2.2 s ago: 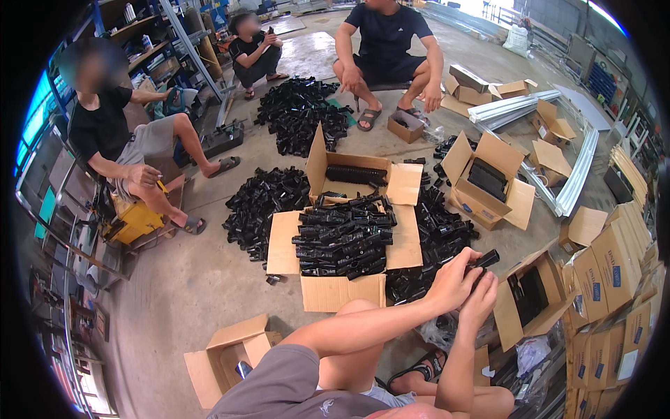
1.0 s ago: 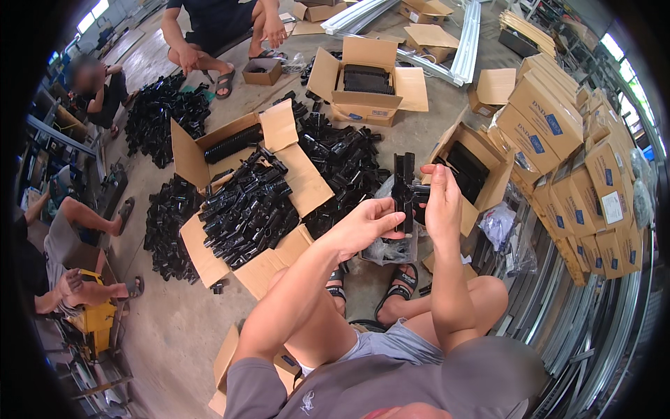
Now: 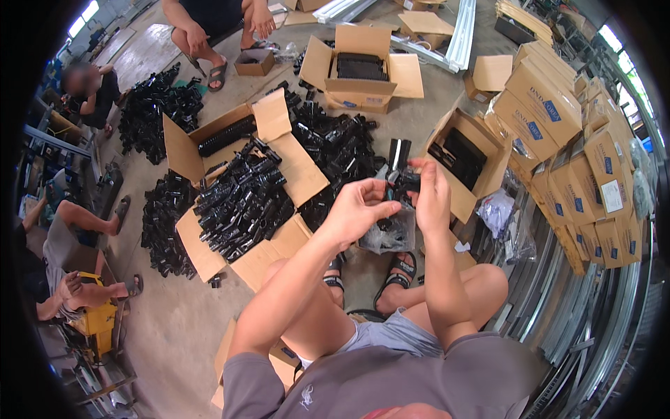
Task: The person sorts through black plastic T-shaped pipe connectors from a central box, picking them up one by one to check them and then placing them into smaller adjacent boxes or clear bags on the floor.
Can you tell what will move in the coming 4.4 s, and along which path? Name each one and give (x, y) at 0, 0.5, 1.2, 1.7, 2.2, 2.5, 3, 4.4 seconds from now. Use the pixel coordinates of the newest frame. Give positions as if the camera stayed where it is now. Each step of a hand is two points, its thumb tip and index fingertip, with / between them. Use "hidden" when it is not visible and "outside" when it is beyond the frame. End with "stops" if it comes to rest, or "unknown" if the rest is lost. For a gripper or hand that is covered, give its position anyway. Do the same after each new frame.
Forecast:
black T-shaped pipe connector: (399, 178) (360, 169) (384, 174) (376, 172) (370, 158) (369, 158) (366, 168) (363, 165)
left hand: (400, 207)/(398, 190) (359, 192)/(348, 171) (374, 199)/(364, 177) (370, 198)/(359, 178) (366, 184)/(357, 164) (366, 179)/(357, 161) (368, 187)/(352, 158) (367, 186)/(355, 159)
right hand: (435, 159)/(415, 167) (404, 189)/(406, 188) (407, 181)/(412, 180) (406, 183)/(407, 181) (408, 169)/(410, 161) (391, 156)/(386, 147) (370, 167)/(364, 163) (370, 175)/(369, 165)

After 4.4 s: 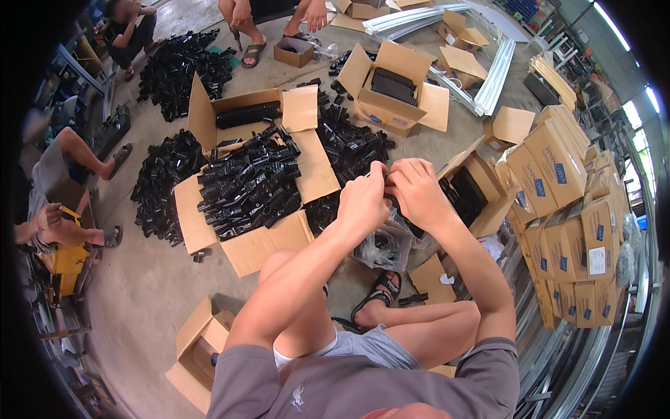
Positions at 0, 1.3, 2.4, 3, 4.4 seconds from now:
black T-shaped pipe connector: (387, 180) (395, 172) (402, 174) (397, 163) (389, 147)
left hand: (385, 200)/(381, 172) (385, 178)/(390, 176) (401, 195)/(410, 186) (401, 183)/(406, 174) (394, 175)/(389, 156)
right hand: (392, 190)/(395, 181) (415, 168)/(413, 180) (373, 250)/(377, 247) (392, 222)/(389, 226) (398, 165)/(398, 160)

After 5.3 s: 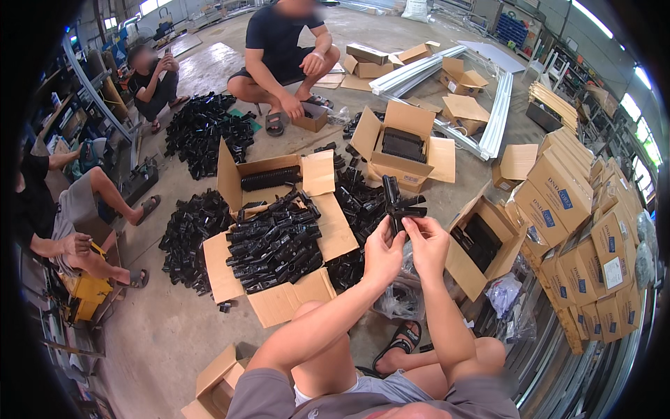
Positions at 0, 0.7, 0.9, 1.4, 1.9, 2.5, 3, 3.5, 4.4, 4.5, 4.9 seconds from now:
black T-shaped pipe connector: (398, 207) (399, 207) (399, 207) (400, 207) (400, 207) (405, 209) (415, 208) (419, 207) (427, 218) (429, 223) (432, 252)
left hand: (403, 233)/(398, 216) (403, 231)/(393, 213) (402, 233)/(393, 215) (403, 231)/(394, 214) (404, 231)/(395, 212) (404, 232)/(401, 216) (407, 235)/(402, 215) (406, 236)/(397, 217) (416, 245)/(407, 228) (414, 247)/(405, 229) (421, 278)/(410, 263)
right hand: (407, 220)/(409, 220) (410, 224)/(412, 220) (409, 225)/(412, 220) (409, 225)/(411, 221) (410, 221)/(411, 220) (408, 223)/(411, 221) (415, 227)/(416, 226) (416, 228)/(417, 227) (421, 234)/(422, 231) (419, 235)/(421, 234) (428, 262)/(429, 264)

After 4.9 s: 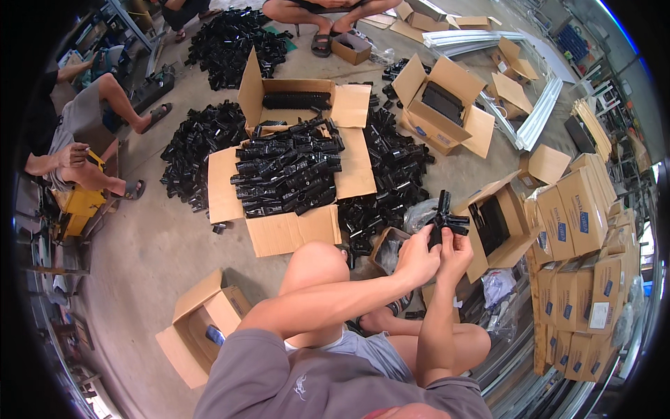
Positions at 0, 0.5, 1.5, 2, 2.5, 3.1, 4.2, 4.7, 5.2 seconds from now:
black T-shaped pipe connector: (444, 219) (432, 213) (434, 190) (435, 179) stops
left hand: (438, 245)/(430, 225) (437, 234)/(429, 223) (436, 328)/(453, 319) (421, 285)/(432, 264) (417, 307)/(427, 289) (419, 293)/(427, 278) (417, 303)/(430, 287) (419, 309)/(430, 284) (423, 314)/(435, 286)
right hand: (446, 229)/(446, 232) (466, 242)/(440, 239) (360, 222)/(368, 218) (432, 196)/(436, 194) (433, 196)/(438, 199) (427, 195)/(440, 192) (429, 203)/(439, 201) (432, 202)/(434, 206) (435, 202)/(439, 206)

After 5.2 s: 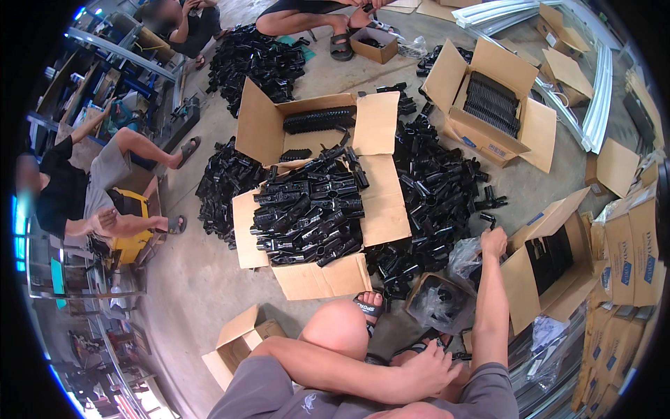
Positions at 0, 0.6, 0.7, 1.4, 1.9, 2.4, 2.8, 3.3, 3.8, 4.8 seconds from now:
black angled connector half: (489, 220) (485, 228) (487, 229) (489, 232) (492, 223) (522, 289) (523, 309) (523, 313) (545, 334) (506, 272)
stack of nested black connector halves: (295, 155) (295, 155) (302, 154) (307, 158) (312, 109) (505, 221) (497, 234) stops
black angled connector half: hidden hidden hidden hidden hidden hidden hidden (496, 208) (524, 294) (490, 268)
left hand: (438, 386)/(461, 358) (307, 147)/(294, 144) (304, 156)/(291, 148) (313, 165)/(298, 156) (319, 109)/(313, 105) (496, 222)/(510, 201) (494, 219)/(497, 215) (501, 202)/(496, 194) (530, 288)/(535, 267) (497, 270)/(485, 260)
right hand: (490, 229)/(495, 232) (491, 232)/(495, 237) (494, 235)/(498, 240) (496, 237)/(499, 241) (496, 228)/(500, 236) (525, 299)/(527, 300) (526, 319)/(524, 320) (527, 326)/(524, 324) (550, 349)/(546, 341) (501, 286)/(492, 275)

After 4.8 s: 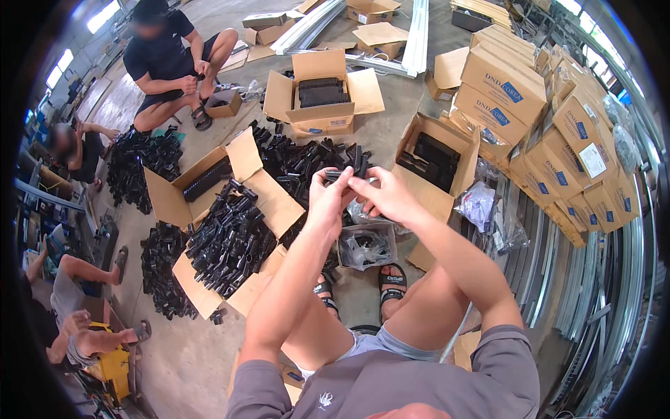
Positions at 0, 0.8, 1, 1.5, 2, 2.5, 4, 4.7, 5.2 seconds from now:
black angled connector half: (361, 170) (393, 180) (397, 180) (389, 182) (335, 166) (318, 175) (321, 168) (382, 146) (388, 153)
black angled connector half: (343, 173) (364, 181) (363, 182) (359, 187) (315, 170) (304, 181) (301, 171) (348, 159) (353, 165)
left hand: (346, 169)/(338, 172) (370, 198)/(381, 187) (375, 199)/(384, 191) (376, 204)/(383, 199) (337, 174)/(343, 171) (331, 179)/(335, 179) (328, 173)/(327, 173) (377, 177)/(374, 170) (381, 181)/(375, 172)
right hand: (357, 175)/(359, 183) (384, 181)/(379, 171) (386, 184)/(383, 171) (380, 185)/(372, 181) (380, 193)/(377, 196) (379, 218)/(381, 216) (383, 212)/(384, 208) (386, 159)/(386, 151) (386, 165)/(384, 158)

